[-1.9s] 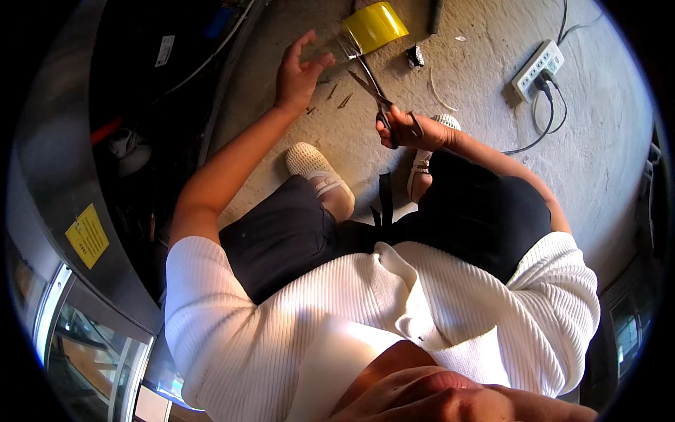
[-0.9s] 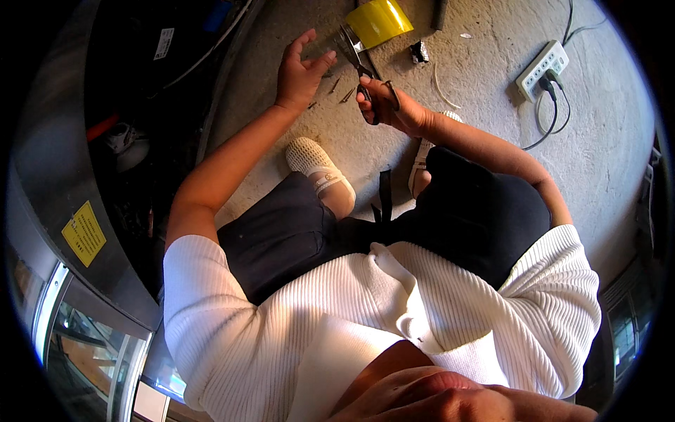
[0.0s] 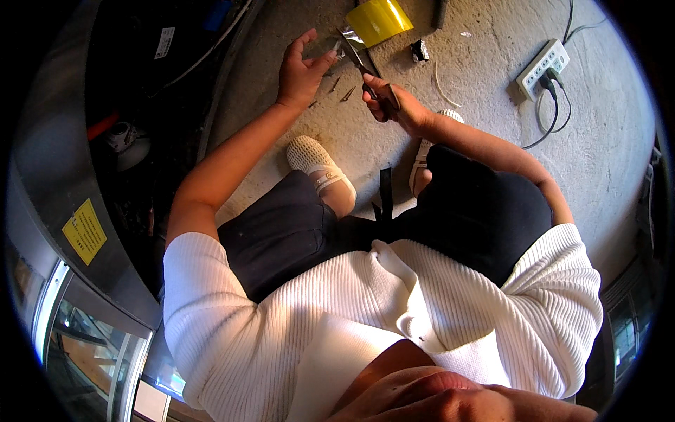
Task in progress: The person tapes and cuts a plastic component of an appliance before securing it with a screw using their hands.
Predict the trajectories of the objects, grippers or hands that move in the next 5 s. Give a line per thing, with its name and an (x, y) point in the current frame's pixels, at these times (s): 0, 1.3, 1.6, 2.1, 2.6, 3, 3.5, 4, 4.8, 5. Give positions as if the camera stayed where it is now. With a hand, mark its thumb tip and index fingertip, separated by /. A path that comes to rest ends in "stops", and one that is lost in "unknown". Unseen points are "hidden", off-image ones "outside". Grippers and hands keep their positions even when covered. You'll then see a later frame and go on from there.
metal scissors with dark handles: (367, 74) (356, 62) (355, 58) (360, 56) (370, 71) (370, 59) (349, 74) stops
strip of clear tape: (329, 43) (326, 42) (325, 42) (323, 44) (284, 49) (293, 48) (304, 48) (327, 47) outside outside
left hand: (334, 55)/(314, 33) (333, 54)/(314, 33) (334, 54)/(314, 32) (333, 58)/(314, 36) (297, 60)/(274, 41) (305, 60)/(262, 27) (311, 56)/(267, 21) (331, 53)/(306, 28) outside (239, 1)/outside
right hand: (365, 78)/(371, 100) (358, 56)/(356, 85) (355, 55)/(351, 78) (354, 57)/(361, 81) (369, 93)/(391, 82) (379, 90)/(395, 67) (377, 83)/(376, 62) (346, 52)/(330, 43) outside outside

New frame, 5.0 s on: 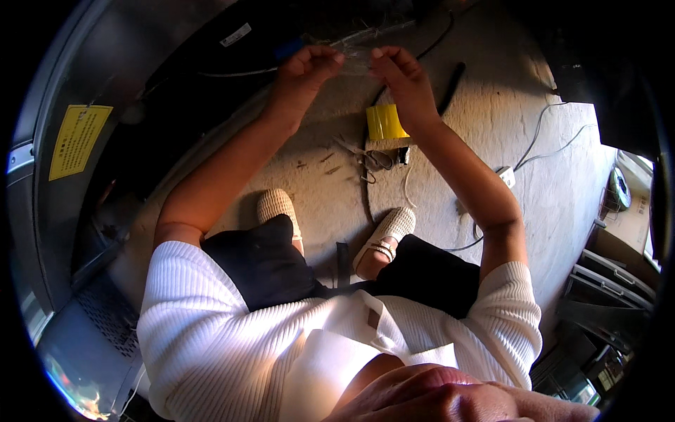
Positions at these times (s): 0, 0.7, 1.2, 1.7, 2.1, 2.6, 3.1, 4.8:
strip of clear tape: (356, 60) (337, 24) outside outside hidden hidden hidden hidden
left hand: (342, 58)/(338, 53) (326, 9)/(323, 5) outside outside outside outside (299, 2)/outside (322, 28)/(323, 14)
right hand: (378, 56)/(373, 54) (350, 29)/(354, 28) outside outside outside/(345, 1) outside/(342, 0) (344, 1)/outside outside

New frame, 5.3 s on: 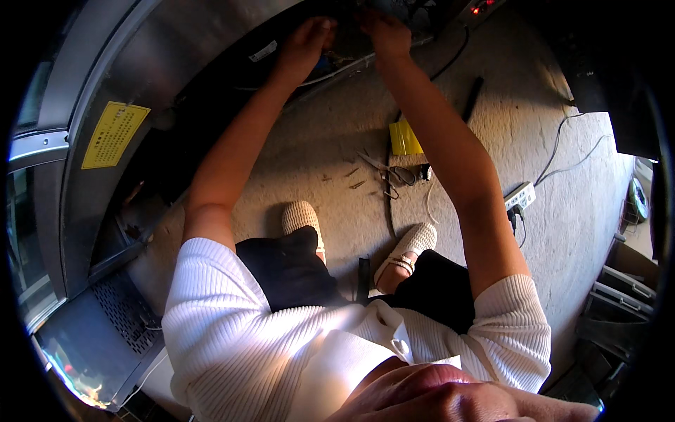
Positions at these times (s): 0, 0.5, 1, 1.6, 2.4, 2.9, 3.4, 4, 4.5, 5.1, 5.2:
black plastic component: hidden hidden hidden hidden (362, 22) (360, 30) (361, 30) (368, 32) (359, 31) (346, 18) (346, 19)
left hand: (333, 30)/(334, 24) (332, 10)/outside (318, 15)/outside (335, 3)/outside (352, 16)/(352, 10) (352, 29)/(347, 22) (343, 8)/(348, 20) (351, 15)/(349, 25) (348, 13)/(343, 25) (340, 13)/(335, 24) (340, 13)/(335, 24)
right hand: (366, 15)/(361, 15) (370, 14)/(364, 10) (370, 15)/(364, 13) (365, 14)/(363, 15) (377, 25)/(377, 19) (364, 14)/(363, 12) (369, 10)/(364, 9) (371, 15)/(367, 10) (357, 15)/(357, 11) (352, 13)/(348, 8) (352, 14)/(347, 9)

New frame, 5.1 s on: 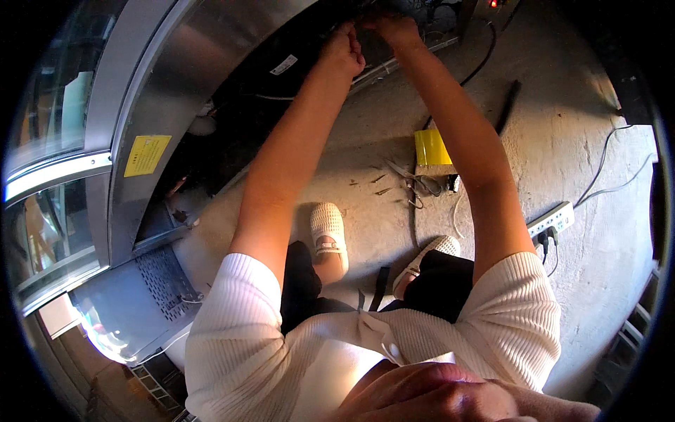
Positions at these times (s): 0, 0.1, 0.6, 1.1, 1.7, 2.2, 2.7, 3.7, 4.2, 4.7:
black plastic component: (361, 26) (361, 27) (358, 22) (357, 22) (346, 26) (349, 18) (346, 17) hidden hidden hidden
left hand: (352, 22)/(348, 34) (352, 22)/(348, 34) (351, 25)/(349, 36) (351, 25)/(353, 31) (343, 34)/(336, 34) (345, 16)/(337, 5) (350, 13)/(337, 4) (355, 10)/(339, 1) (344, 6)/outside (339, 30)/(338, 33)
right hand: (368, 20)/(364, 15) (367, 21)/(363, 16) (365, 21)/(368, 18) (368, 19)/(369, 19) (368, 19)/(377, 21) (357, 20)/(362, 23) (348, 28)/(351, 28) (427, 58)/(429, 54) (416, 206)/(423, 186) (420, 197)/(431, 180)

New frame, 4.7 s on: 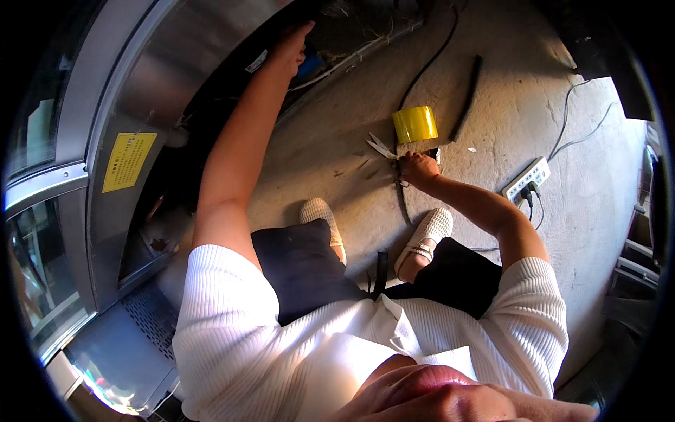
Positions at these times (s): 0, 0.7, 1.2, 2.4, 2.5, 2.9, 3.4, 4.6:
metal scissors with dark handles: (395, 157) (371, 77) (376, 62) (343, 56) (344, 55) (340, 55) (340, 57) (339, 61)
left hand: (314, 21)/(309, 26) (328, 17)/(326, 26) (343, 17)/(343, 26) (358, 32)/(361, 26) (363, 37)/(364, 22) (358, 30)/(362, 22) (347, 26)/(359, 30) (351, 27)/(359, 35)
right hand: (403, 178)/(410, 160) (363, 93)/(365, 100) (373, 64)/(365, 79) (339, 46)/(339, 68) (339, 46)/(340, 67) (335, 42)/(335, 61) stops

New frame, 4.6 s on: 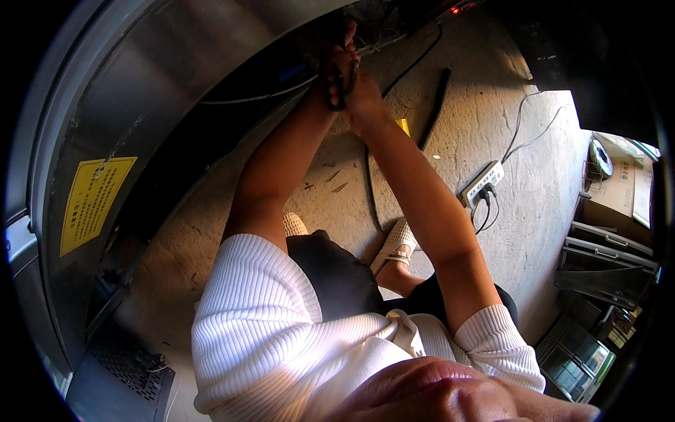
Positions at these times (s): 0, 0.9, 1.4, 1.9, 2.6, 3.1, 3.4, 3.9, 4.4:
metal scissors with dark handles: (341, 70) (370, 109) (333, 165) stops
left hand: (341, 31)/(347, 40) (355, 60)/(345, 54) (337, 5)/outside outside (316, 6)/outside (310, 10)/outside (305, 11)/outside (311, 12)/outside (311, 13)/outside
right hand: (337, 53)/(330, 74) (360, 116)/(364, 135) (338, 155)/(342, 153) (318, 10)/(327, 20) (331, 12)/(336, 16) (329, 11)/(329, 12) stops

